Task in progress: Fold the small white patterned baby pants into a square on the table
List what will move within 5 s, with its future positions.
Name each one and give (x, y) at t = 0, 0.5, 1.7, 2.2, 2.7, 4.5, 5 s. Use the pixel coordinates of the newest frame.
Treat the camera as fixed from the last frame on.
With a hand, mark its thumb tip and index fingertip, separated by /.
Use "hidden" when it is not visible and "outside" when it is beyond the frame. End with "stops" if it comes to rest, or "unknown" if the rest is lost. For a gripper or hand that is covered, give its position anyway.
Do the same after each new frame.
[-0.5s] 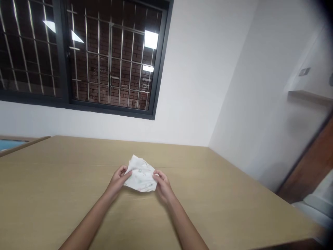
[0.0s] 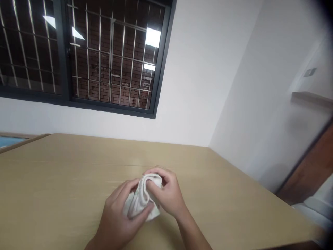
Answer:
small white patterned baby pants: (144, 198) (137, 212) (148, 194) (138, 184) (137, 181) (122, 198) (118, 203)
right hand: (147, 182)/(144, 177) (165, 181)/(166, 188) (162, 154)/(162, 158) (152, 163)/(156, 166) (152, 166)/(154, 167) (132, 158)/(131, 156) (128, 163)/(127, 160)

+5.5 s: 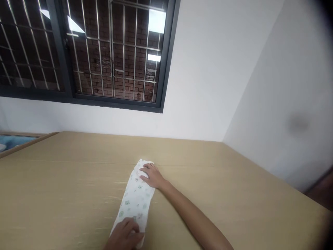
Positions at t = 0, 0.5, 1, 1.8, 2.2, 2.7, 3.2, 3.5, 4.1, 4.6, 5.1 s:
small white patterned baby pants: (136, 198) (151, 189) (151, 180) (150, 187) (150, 188) (149, 188) (150, 186) (150, 187) (150, 182) (150, 172) (153, 177)
left hand: (140, 238)/(143, 237) (166, 223)/(172, 226) (166, 223)/(178, 220) (165, 227)/(180, 222) (163, 247)/(169, 220) (150, 226)/(155, 225) (152, 222)/(150, 218) (141, 223)/(142, 219) (144, 183)/(140, 187) (147, 157)/(143, 160) (154, 160)/(153, 156)
right hand: (141, 177)/(140, 171) (149, 173)/(146, 167) (142, 206)/(129, 202) (143, 160)/(140, 155) (146, 163)/(144, 153) (165, 200)/(159, 201) (156, 218)/(155, 213) (157, 216)/(160, 216) (159, 184)/(161, 189) (158, 159)/(160, 164) (151, 164)/(149, 160)

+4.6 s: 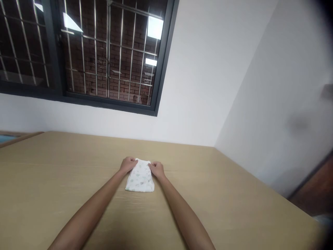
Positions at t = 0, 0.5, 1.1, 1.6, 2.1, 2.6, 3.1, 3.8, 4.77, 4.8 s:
small white patterned baby pants: (140, 176) (143, 183) (144, 176) (143, 177) (138, 178) (138, 178) (140, 180) (141, 174) stops
left hand: (138, 161)/(133, 164) (145, 164)/(144, 160) (146, 170)/(145, 163) (139, 173)/(141, 165) (131, 175)/(134, 168) (130, 193)/(133, 190) (130, 191)/(133, 193) (136, 165)/(138, 165) (145, 168)/(145, 164) (144, 168)/(144, 164)
right hand: (149, 164)/(152, 168) (142, 169)/(140, 165) (140, 176)/(138, 165) (146, 174)/(145, 166) (153, 177)/(150, 170) (148, 190)/(146, 190) (145, 195)/(144, 193) (149, 166)/(148, 168) (139, 173)/(138, 165) (140, 173)/(139, 165)

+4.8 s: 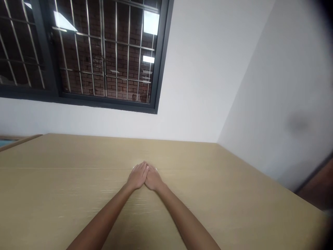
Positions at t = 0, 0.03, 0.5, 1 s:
left hand: (147, 168)/(147, 163) (146, 168)/(146, 163) (141, 169)/(140, 164) (139, 167)/(139, 161)
right hand: (141, 173)/(139, 165) (142, 172)/(140, 164) (151, 172)/(151, 166) (148, 171)/(150, 162)

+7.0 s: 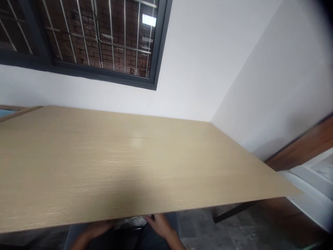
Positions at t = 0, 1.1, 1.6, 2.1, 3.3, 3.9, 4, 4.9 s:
small white patterned baby pants: (130, 223) (172, 236) (144, 172) (140, 156) (136, 153) (136, 152) (136, 152) (125, 157)
right hand: (146, 216)/(144, 209) (169, 244)/(165, 237) (164, 140)/(161, 139) (153, 137)/(151, 136) (152, 133)/(152, 132) (153, 131)/(152, 130) (153, 130)/(151, 129) (129, 129)/(127, 127)

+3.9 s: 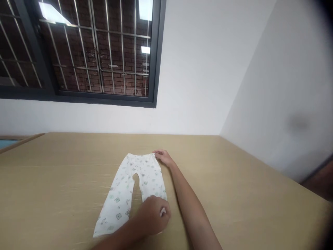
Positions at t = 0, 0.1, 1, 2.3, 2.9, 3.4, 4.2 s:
small white patterned baby pants: (134, 186) (134, 186) (122, 190) (141, 181) (142, 184) (143, 183) (140, 184)
left hand: (164, 217)/(169, 221) (160, 211)/(165, 215) unknown
right hand: (155, 155)/(153, 153) (154, 153)/(153, 152) (128, 153)/(125, 151) (125, 219)/(113, 213) (137, 170)/(131, 161) (137, 155)/(138, 149) (151, 199)/(148, 203)

